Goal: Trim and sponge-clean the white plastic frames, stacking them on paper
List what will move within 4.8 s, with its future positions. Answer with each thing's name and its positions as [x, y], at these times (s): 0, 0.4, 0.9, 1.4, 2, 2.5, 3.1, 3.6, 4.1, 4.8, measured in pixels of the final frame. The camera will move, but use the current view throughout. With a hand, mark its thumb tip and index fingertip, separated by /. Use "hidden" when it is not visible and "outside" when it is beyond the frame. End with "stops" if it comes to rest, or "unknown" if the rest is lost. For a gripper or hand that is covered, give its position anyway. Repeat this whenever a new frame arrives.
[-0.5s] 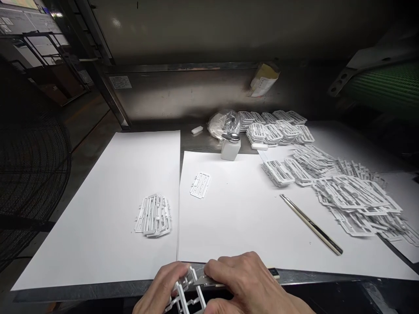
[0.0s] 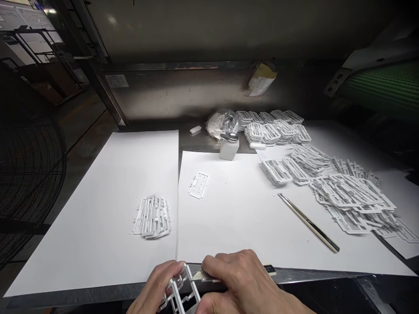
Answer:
white sponge block: [258, 146] [258, 146] [258, 146] [258, 146] [258, 146] [258, 146] [258, 146] [258, 146] [257, 145] [219, 259]
cream-handled craft knife: [224, 276] [176, 215] [163, 210] [168, 212] [170, 211] [173, 214] [211, 221] [239, 200] [250, 212] [250, 212]
bunch of white plastic frames: hidden hidden [113, 268] [126, 246] [130, 239] [126, 239] [158, 244] [184, 233] [189, 227] [190, 237]
white plastic frame: hidden [150, 216] [149, 218] [150, 220] [153, 221] [150, 220] [181, 222] [194, 229] [198, 225] [201, 230]
right hand: [190, 311]/[222, 296] [159, 217]/[172, 216] [162, 213]/[167, 220] [164, 217]/[172, 226] [162, 215]/[165, 221] [161, 221]/[166, 225] [190, 219]/[196, 228] [231, 199]/[228, 197] [254, 143]/[255, 139] [218, 258]/[211, 251]

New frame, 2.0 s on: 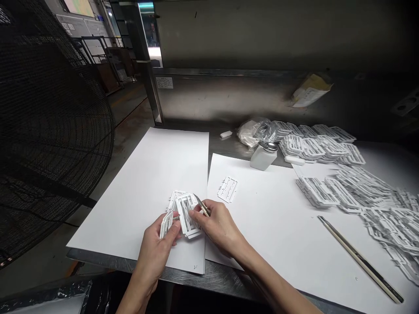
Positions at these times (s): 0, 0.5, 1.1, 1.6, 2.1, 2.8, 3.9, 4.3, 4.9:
white sponge block: [295, 160] [295, 160] [295, 160] [295, 160] [295, 160] [259, 267] [261, 277] [233, 232] [286, 229]
cream-handled craft knife: [205, 208] [209, 212] [255, 228] [276, 213] [288, 228] stops
bunch of white plastic frames: [166, 226] [165, 225] [197, 237] [218, 233] [220, 229] [223, 239] [225, 242] [223, 244] [227, 242]
white plastic frame: [188, 215] [187, 213] [222, 221] [229, 232] [231, 229] [235, 234] [234, 239] [228, 242] [233, 240]
left hand: [181, 216]/[180, 213] [185, 214]/[183, 210] [210, 212]/[205, 200] [223, 212]/[211, 200] [223, 211]/[210, 201] [228, 222]/[212, 204] [217, 224]/[217, 208] [211, 225]/[217, 210] [217, 224]/[221, 210]
right hand: [195, 210]/[197, 217] [195, 216]/[199, 221] [232, 220]/[235, 231] [267, 211]/[260, 208] [291, 157]/[294, 153] [260, 267]/[252, 257] [262, 271]/[254, 264] [248, 243]/[241, 241] [286, 228]/[275, 216]

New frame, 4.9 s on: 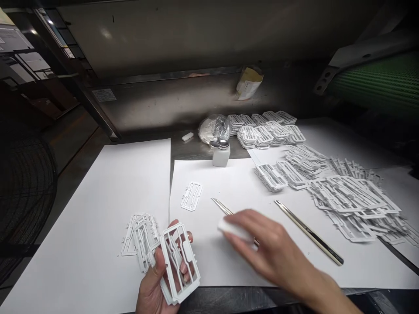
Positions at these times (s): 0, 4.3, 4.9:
white sponge block: [234, 229] [237, 162] [237, 162]
cream-handled craft knife: [227, 210] [225, 270] [222, 268]
bunch of white plastic frames: [175, 264] outside outside
white plastic frame: [180, 261] outside outside
left hand: [163, 247]/[171, 227] [187, 283]/[209, 295] [187, 282]/[208, 287]
right hand: [231, 230]/[223, 218] [204, 274]/[207, 291] [199, 269]/[206, 286]

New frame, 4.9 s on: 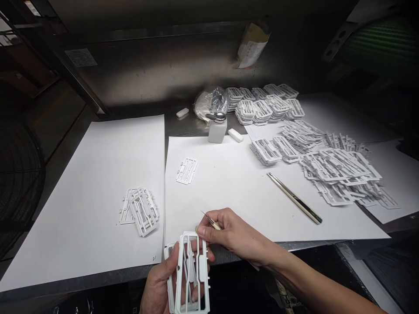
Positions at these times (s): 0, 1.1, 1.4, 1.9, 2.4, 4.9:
cream-handled craft knife: [216, 227] [219, 227] [214, 229] [205, 233] [159, 210] [231, 260]
left hand: [184, 241]/[203, 244] [186, 241]/[201, 240] [191, 243]/[201, 243] [181, 247]/[192, 246] unknown
right hand: [195, 228]/[201, 242] [199, 223]/[202, 238] [194, 228]/[198, 243] [184, 232]/[190, 249] [150, 219]/[162, 221] outside/[220, 273]

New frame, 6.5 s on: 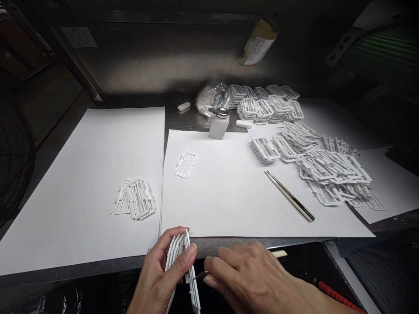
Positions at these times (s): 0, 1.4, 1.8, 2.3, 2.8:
right hand: [210, 275]/[217, 282] outside/[206, 262] outside/[205, 271] [195, 313]/[215, 274] outside/[215, 269]

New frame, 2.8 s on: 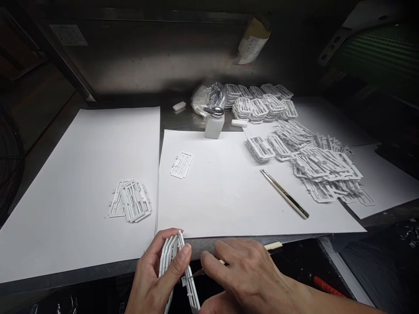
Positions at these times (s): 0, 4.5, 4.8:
cream-handled craft knife: [226, 261] [231, 280] [228, 281]
bunch of white plastic frames: [176, 267] [188, 274] [188, 274]
left hand: [188, 242]/[184, 234] [204, 258]/[195, 243] [207, 259]/[198, 243]
right hand: outside/[211, 269] [210, 297]/[208, 313] [209, 298]/[212, 312]

